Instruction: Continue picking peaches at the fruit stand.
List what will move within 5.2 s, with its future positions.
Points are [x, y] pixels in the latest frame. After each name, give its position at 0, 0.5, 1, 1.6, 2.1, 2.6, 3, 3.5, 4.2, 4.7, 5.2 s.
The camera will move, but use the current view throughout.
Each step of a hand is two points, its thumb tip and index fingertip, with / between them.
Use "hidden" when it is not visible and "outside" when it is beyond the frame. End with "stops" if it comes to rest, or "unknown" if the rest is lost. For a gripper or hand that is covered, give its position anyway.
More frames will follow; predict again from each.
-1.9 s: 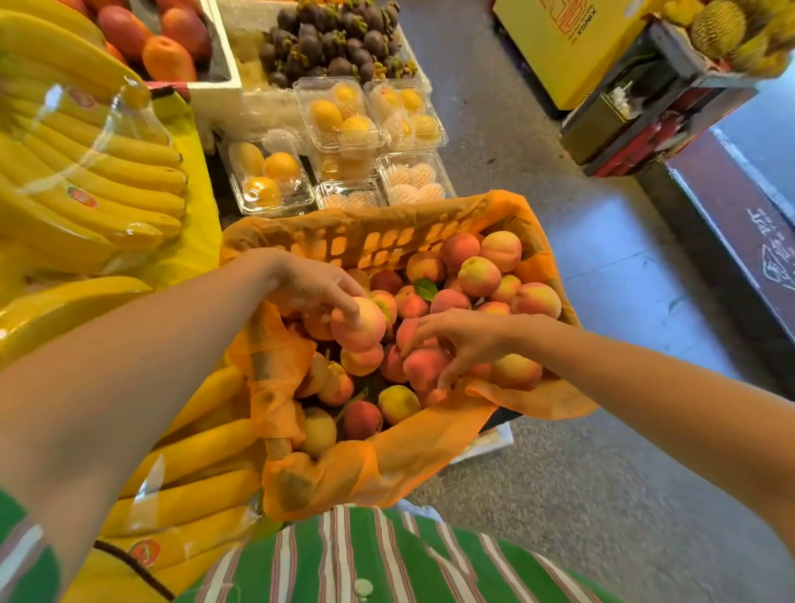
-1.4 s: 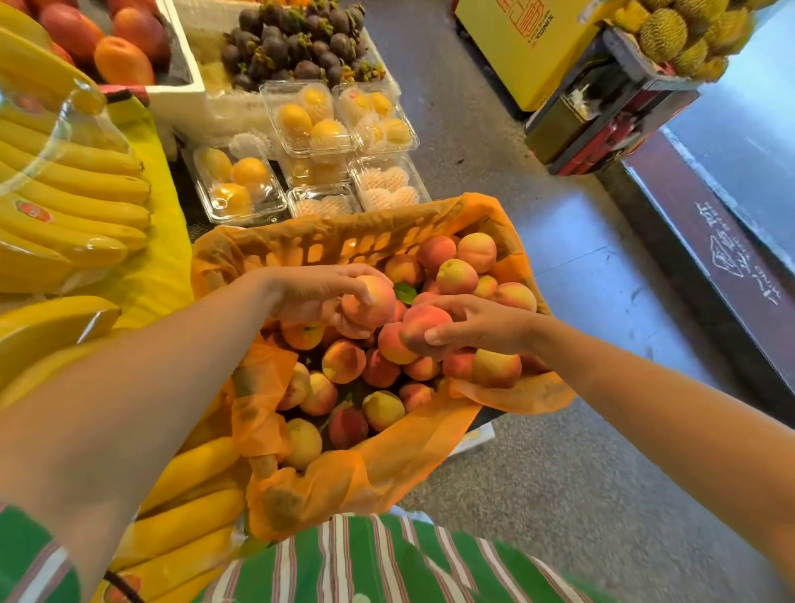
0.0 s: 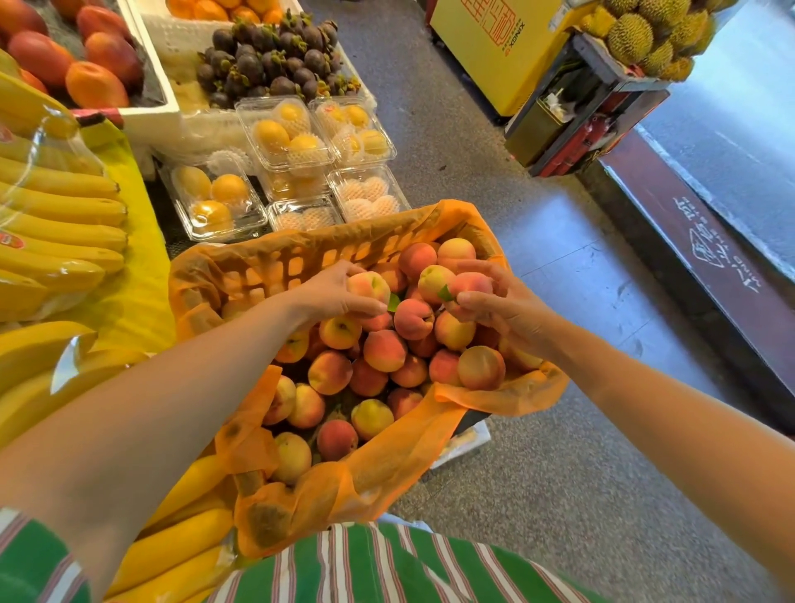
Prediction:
pink and yellow peach: [366, 293] [392, 281] [377, 286] [353, 289] stops
red peach with leaf: [470, 295] [469, 311] [428, 369] [414, 399] [399, 395] stops
large pink peach: hidden hidden hidden hidden [280, 404] [291, 389] [299, 378] [318, 355] [256, 325] [228, 320] [279, 299]
yellow-orange peach: hidden hidden hidden hidden hidden hidden hidden [330, 379] [330, 379] [329, 373] [341, 341]
left hand: [388, 308]/[374, 277] [404, 296]/[393, 257] [379, 306]/[379, 263] [351, 303]/[357, 285] [262, 335]/[264, 298] [255, 365]/[253, 353] [244, 378]/[236, 373] [276, 377]/[255, 346] [272, 321]/[250, 298] [239, 320]/[229, 285] [287, 289]/[287, 294]
right hand: [455, 299]/[452, 271] [468, 323]/[466, 287] [431, 382]/[414, 343] [422, 402]/[404, 377] [311, 375]/[298, 354] [270, 415]/[258, 387] [304, 380]/[288, 358] [318, 334]/[307, 353] [337, 369]/[322, 351] [345, 388]/[315, 352] [352, 361]/[339, 322]

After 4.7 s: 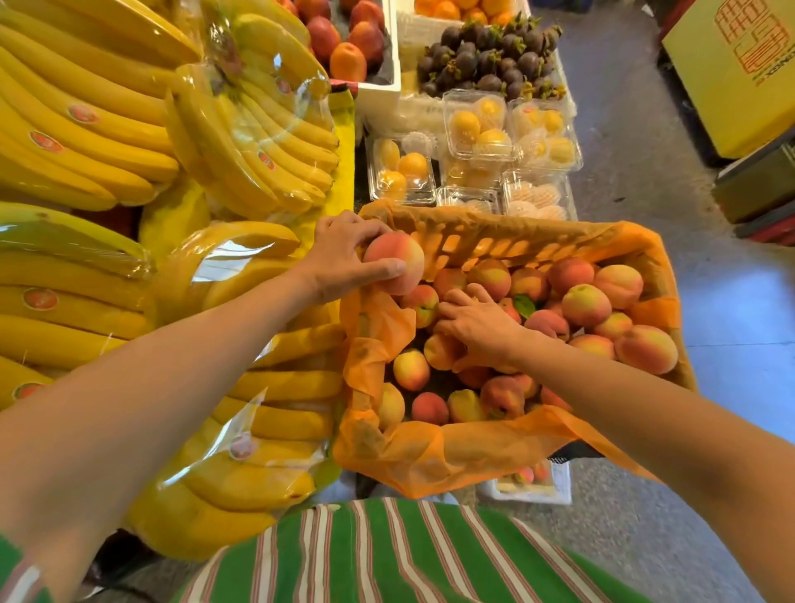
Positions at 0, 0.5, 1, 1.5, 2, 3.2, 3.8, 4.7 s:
large pink peach: [394, 262] [443, 256] [501, 290] [503, 278] [539, 275] [537, 289] stops
yellow-orange peach: [443, 349] [471, 321] [551, 326] [575, 344] [572, 342] [539, 380] stops
dark red and yellow peach: [411, 369] [411, 369] [411, 369] [411, 369] [411, 369] [411, 369] [414, 369] [415, 297]
left hand: [406, 262]/[399, 238] [455, 249]/[448, 256] [516, 288]/[526, 269] [522, 301]/[515, 261] [529, 283]/[549, 254] [426, 322]/[417, 305] [391, 311]/[395, 315] [442, 318]/[429, 285]
right hand: [453, 369]/[437, 327] [475, 343]/[475, 303] [544, 353]/[556, 298] [574, 356]/[581, 317] [575, 355]/[581, 315] [448, 361]/[439, 335] [410, 386]/[399, 351] [434, 369]/[424, 364]

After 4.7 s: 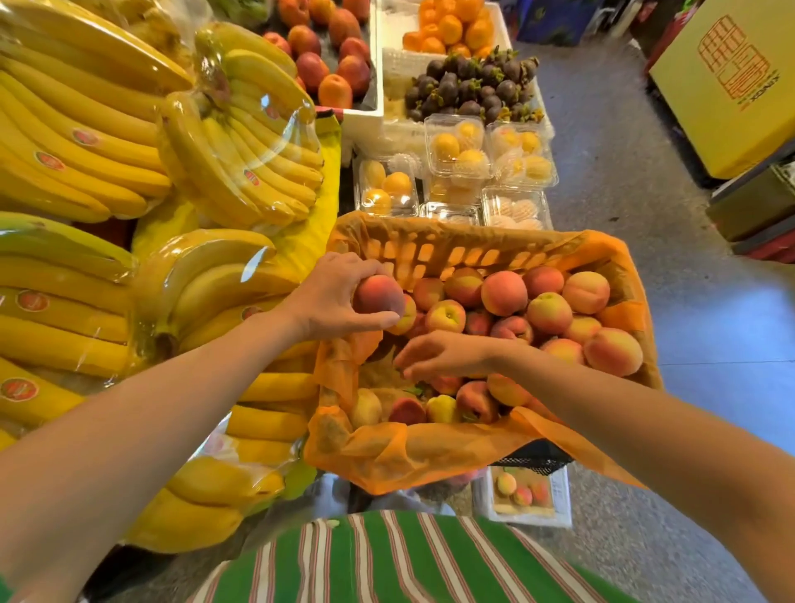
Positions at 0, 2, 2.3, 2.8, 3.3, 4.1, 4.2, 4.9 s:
dark red and yellow peach: [379, 298] [467, 268] [504, 265] [553, 268] [539, 263] stops
dark red peach: [407, 412] [559, 302] [601, 307] [602, 302] [594, 304] stops
red and pale yellow peach: [364, 408] [364, 408] [364, 408] [364, 408] [364, 408] [364, 408] [364, 408] [410, 287]
left hand: [401, 317]/[394, 288] [491, 281]/[485, 255] [515, 287]/[510, 248] [539, 283]/[563, 248] [522, 282]/[545, 234] [361, 333]/[359, 328] [359, 330]/[358, 329] [408, 306]/[404, 266]
right hand: [403, 371]/[397, 367] [558, 294]/[543, 288] [593, 308]/[600, 284] [592, 312]/[600, 278] [578, 318]/[583, 278] [395, 329]/[397, 295] [391, 335]/[399, 300] [424, 310]/[414, 264]

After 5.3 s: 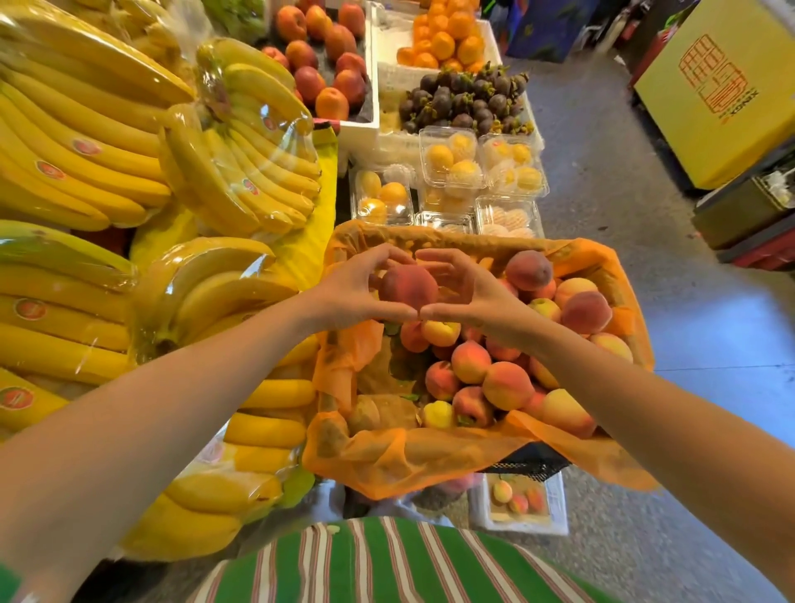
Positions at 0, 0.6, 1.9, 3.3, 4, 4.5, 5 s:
red and pale yellow peach: [409, 290] [401, 380] [404, 396] stops
yellow and pink peach: [415, 336] [415, 336] [406, 345] [371, 367] stops
small pink and yellow peach: [369, 291] [369, 291] [369, 291] [375, 296] [372, 409] [371, 416] [373, 417]
left hand: [423, 313]/[417, 267] [365, 331]/[366, 324] [351, 319]/[367, 328] [346, 315]/[351, 331] stops
right hand: [422, 311]/[417, 261] [400, 390]/[388, 357] [409, 337]/[389, 344] [385, 283]/[371, 314] [376, 428]/[357, 390] [376, 411]/[359, 396] [372, 323]/[389, 319]

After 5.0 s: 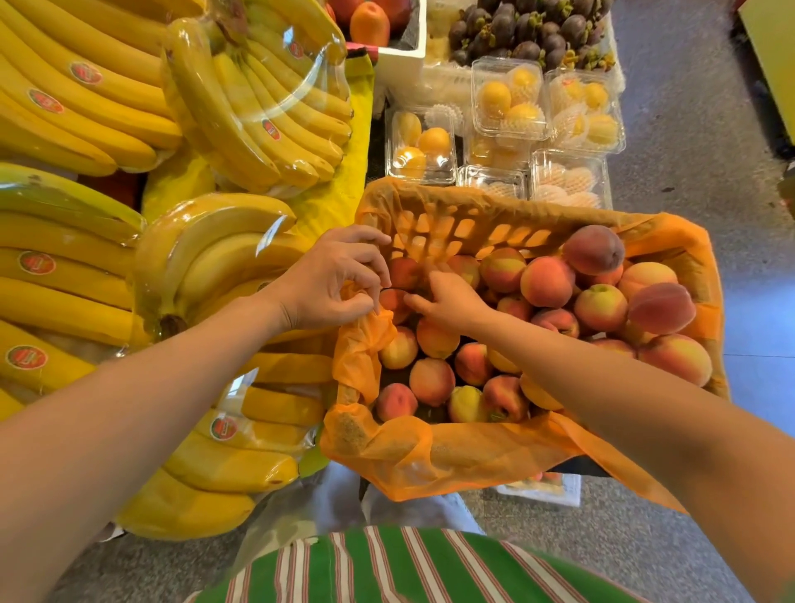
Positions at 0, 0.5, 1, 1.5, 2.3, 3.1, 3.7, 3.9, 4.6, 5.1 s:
small pink-red peach: [404, 274] [399, 272] [403, 281] [423, 298] [433, 308] [397, 375] stops
small red-orange peach: [394, 305] [394, 305] [394, 305] [394, 305] [394, 305] [394, 305] [402, 300] [421, 282] [416, 273] [444, 282]
left hand: [373, 299]/[380, 315] [371, 297]/[378, 312] [371, 297]/[379, 314] [371, 298]/[380, 314] [382, 304]/[384, 311] [389, 313]/[389, 310] stops
right hand: [403, 296]/[421, 292] [391, 282]/[412, 268] [397, 297]/[412, 265] [429, 305]/[419, 277] [437, 306]/[417, 292] [406, 324]/[402, 317] [396, 317]/[392, 286] [421, 266]/[413, 275] [423, 247]/[399, 279] [441, 278]/[416, 285]

